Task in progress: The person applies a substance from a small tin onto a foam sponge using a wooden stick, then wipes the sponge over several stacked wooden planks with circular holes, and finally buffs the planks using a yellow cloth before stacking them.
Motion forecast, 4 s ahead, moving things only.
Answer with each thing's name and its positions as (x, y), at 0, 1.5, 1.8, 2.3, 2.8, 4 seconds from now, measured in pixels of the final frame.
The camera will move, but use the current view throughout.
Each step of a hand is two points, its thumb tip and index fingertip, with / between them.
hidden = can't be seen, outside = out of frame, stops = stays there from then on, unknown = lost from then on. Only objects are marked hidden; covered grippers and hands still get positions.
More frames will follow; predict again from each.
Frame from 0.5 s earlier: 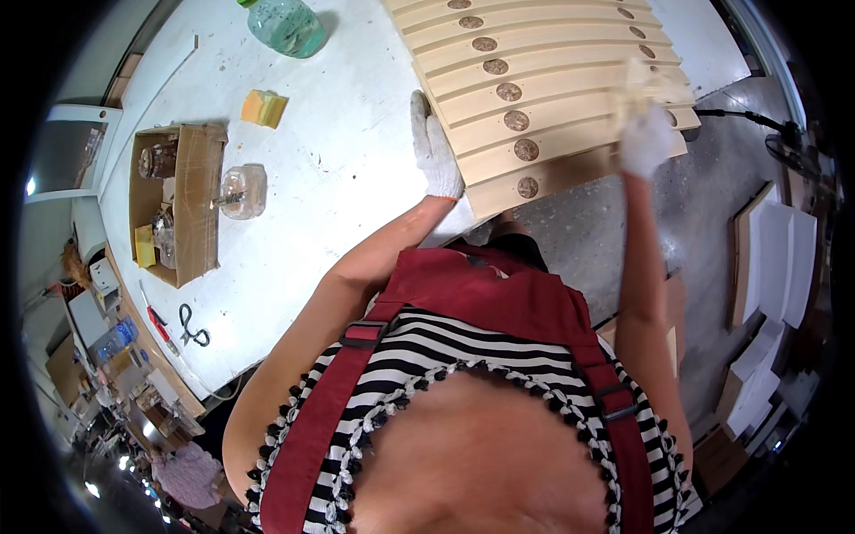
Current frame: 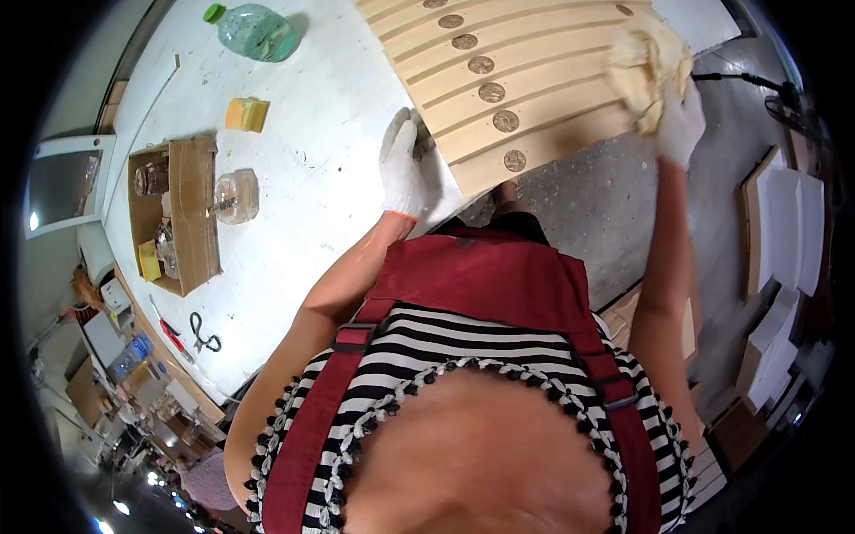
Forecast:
pale yellow cloth: (647, 67) (527, 53) (675, 29) (546, 7) outside outside
stack of wooden planks with circular holes: (521, 60) (521, 60) (521, 60) (521, 60) (521, 60) (501, 45)
left hand: (403, 124)/(402, 110) (402, 118)/(412, 121) (399, 120)/(407, 119) (398, 130)/(403, 127) (414, 126)/(427, 121) outside
right hand: (653, 87)/(661, 76) (559, 80)/(542, 67) (677, 44)/(668, 36) (587, 38)/(571, 27) (689, 1)/outside outside

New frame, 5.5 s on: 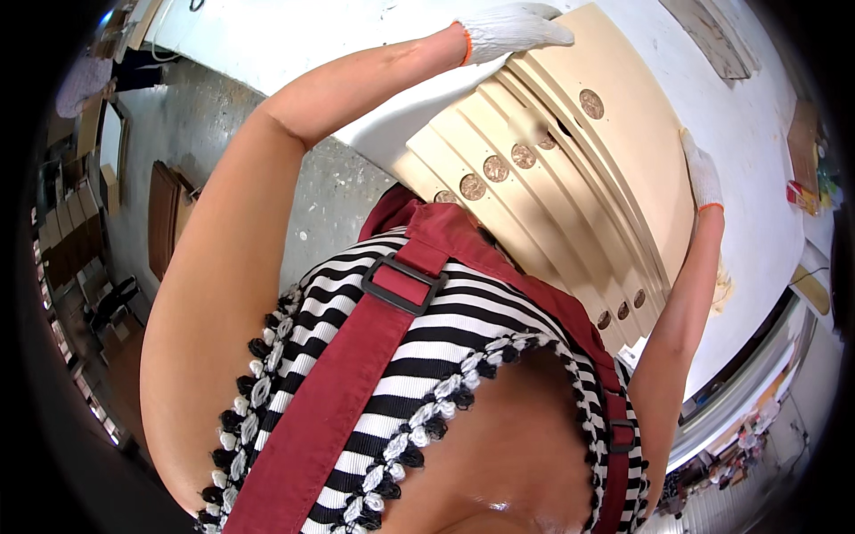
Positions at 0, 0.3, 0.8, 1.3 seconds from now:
stack of wooden planks with circular holes: (581, 187) (582, 189) (580, 181) (562, 188)
left hand: (575, 41)/(578, 33) (578, 40)/(586, 43) (545, 53)/(549, 53) (464, 117)/(485, 75)
right hand: (683, 131)/(678, 152) (692, 130)/(673, 146) (684, 140)/(678, 166) (692, 171)/(663, 176)

